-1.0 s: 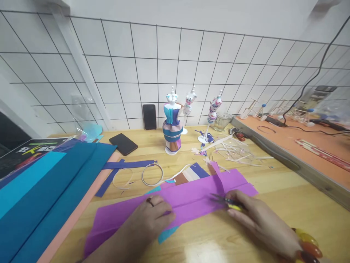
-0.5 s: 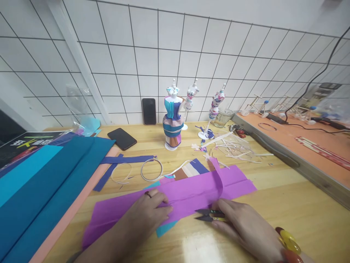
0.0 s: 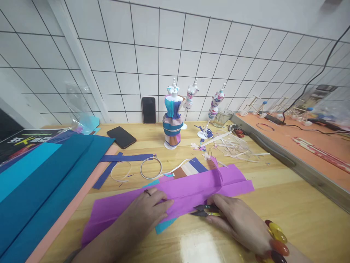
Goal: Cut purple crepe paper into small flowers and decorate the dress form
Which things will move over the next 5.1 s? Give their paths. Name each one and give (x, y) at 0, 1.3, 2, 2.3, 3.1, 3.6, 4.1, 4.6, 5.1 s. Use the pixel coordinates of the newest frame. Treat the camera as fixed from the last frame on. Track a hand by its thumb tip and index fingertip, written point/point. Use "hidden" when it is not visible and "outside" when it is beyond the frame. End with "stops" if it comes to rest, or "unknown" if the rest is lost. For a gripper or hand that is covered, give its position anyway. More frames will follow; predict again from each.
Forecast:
yellow-handled thread snips: (205, 211) (225, 206) (202, 210) (198, 210) (192, 211) (193, 211) (193, 211) (188, 211) (189, 211)
left hand: (166, 211)/(173, 206) (164, 211)/(170, 203) (165, 211)/(172, 208) (166, 210)/(171, 209) (162, 209)/(171, 207) (164, 210)/(169, 210) (164, 211)/(168, 212) (165, 211)/(170, 210) (163, 212)/(173, 207)
right hand: (206, 216)/(206, 211) (228, 211)/(226, 206) (201, 217)/(203, 210) (198, 217)/(200, 210) (191, 218)/(193, 210) (192, 219)/(197, 212) (193, 217)/(198, 212) (187, 220)/(192, 214) (188, 221)/(191, 212)

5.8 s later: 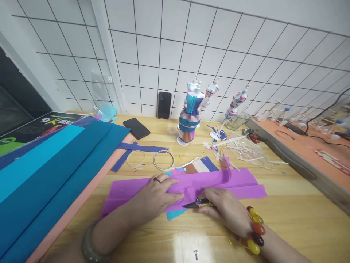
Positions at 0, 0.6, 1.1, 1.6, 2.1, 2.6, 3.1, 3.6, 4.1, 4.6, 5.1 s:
yellow-handled thread snips: (198, 204) (198, 204) (196, 206) (194, 205) (196, 206) (190, 206) (191, 207) (183, 207) (183, 206) (183, 208) (184, 210)
left hand: (173, 201)/(182, 199) (176, 205)/(183, 199) (177, 206)/(184, 198) (177, 206)/(183, 197) (177, 205)/(183, 196) (175, 202)/(182, 194) (174, 201)/(182, 196) (174, 200)/(180, 198) (174, 200)/(181, 196) (163, 197)/(161, 192) (160, 201)/(150, 203)
right hand: (198, 210)/(201, 207) (197, 208)/(202, 207) (193, 212)/(197, 206) (192, 212)/(197, 208) (194, 210)/(199, 209) (189, 213)/(194, 208) (190, 210)/(197, 211) (182, 214)/(190, 209) (182, 213)/(190, 210) (182, 216)/(191, 211) (181, 219)/(189, 212)

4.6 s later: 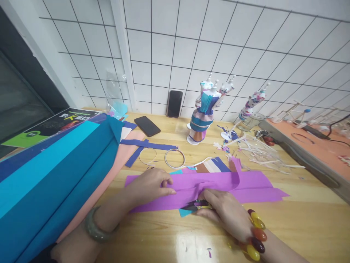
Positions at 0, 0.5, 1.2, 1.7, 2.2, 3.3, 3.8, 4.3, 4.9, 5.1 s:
yellow-handled thread snips: (195, 206) (196, 207) (196, 207) (197, 207) (191, 206) (190, 205) (185, 206) (183, 207) (181, 207) (177, 206)
left hand: (176, 193)/(172, 189) (172, 198)/(164, 198) (170, 201)/(166, 198) (166, 199)/(169, 193) (164, 205)/(171, 203) (163, 209)/(171, 202) (162, 207)/(171, 200) (162, 207)/(171, 200) (162, 202)/(172, 198) (162, 204)/(171, 199)
right hand: (196, 213)/(202, 209) (195, 216)/(201, 210) (195, 217)/(199, 210) (194, 215)/(200, 210) (188, 216)/(195, 207) (191, 212)/(197, 210) (183, 215)/(189, 207) (183, 216)/(190, 209) (180, 217)/(188, 209) (176, 216)/(185, 209)

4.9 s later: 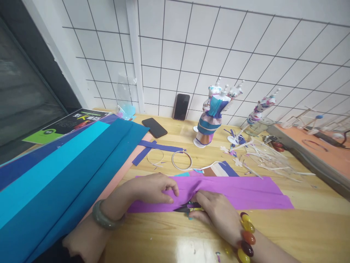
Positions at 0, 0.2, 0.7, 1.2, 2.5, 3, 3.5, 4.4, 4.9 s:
yellow-handled thread snips: (189, 208) (185, 207) (184, 207) (182, 208) (178, 207) (174, 206) (173, 207) (168, 208) (169, 208)
purple crepe paper sheet: (208, 188) (208, 188) (208, 188) (209, 188) (211, 190) (212, 192) (213, 193) stops
left hand: (171, 202)/(179, 199) (171, 204)/(179, 200) (170, 204)/(179, 200) (171, 203)/(179, 199) (161, 200)/(173, 187) (162, 197)/(174, 188) (162, 198)/(173, 188) (162, 198)/(173, 188) (156, 207)/(167, 183)
right hand: (189, 218)/(195, 211) (184, 216)/(192, 210) (185, 214)/(191, 211) (180, 217)/(187, 210) (178, 214)/(186, 212) (171, 209)/(181, 210) (171, 211)/(180, 211) (166, 209)/(174, 209) (167, 216)/(176, 212)

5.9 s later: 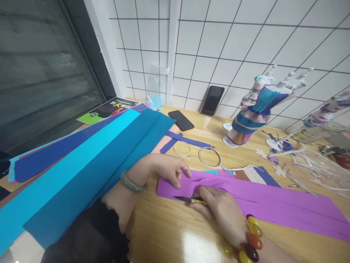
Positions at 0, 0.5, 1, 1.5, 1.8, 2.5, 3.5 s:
yellow-handled thread snips: (191, 199) (186, 200) (186, 200) (182, 199) (181, 198) (177, 197) (174, 197)
purple crepe paper sheet: (247, 199) (245, 199) (243, 199) (242, 199) (242, 199) (241, 201) (240, 201)
right hand: (189, 202)/(196, 204) (184, 205)/(193, 205) (184, 202)/(193, 204) (181, 202)/(190, 203) (180, 202)/(189, 203) (176, 203)/(185, 202) (172, 202)/(179, 200)

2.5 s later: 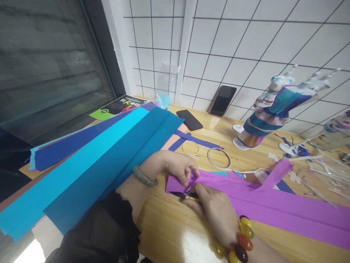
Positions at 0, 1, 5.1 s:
purple crepe paper sheet: (253, 204) (249, 203) (317, 113)
dark blue paper strip: (196, 140) (196, 140) (203, 130)
left hand: (187, 189)/(199, 181) (183, 189)/(198, 182) (193, 119)/(195, 121)

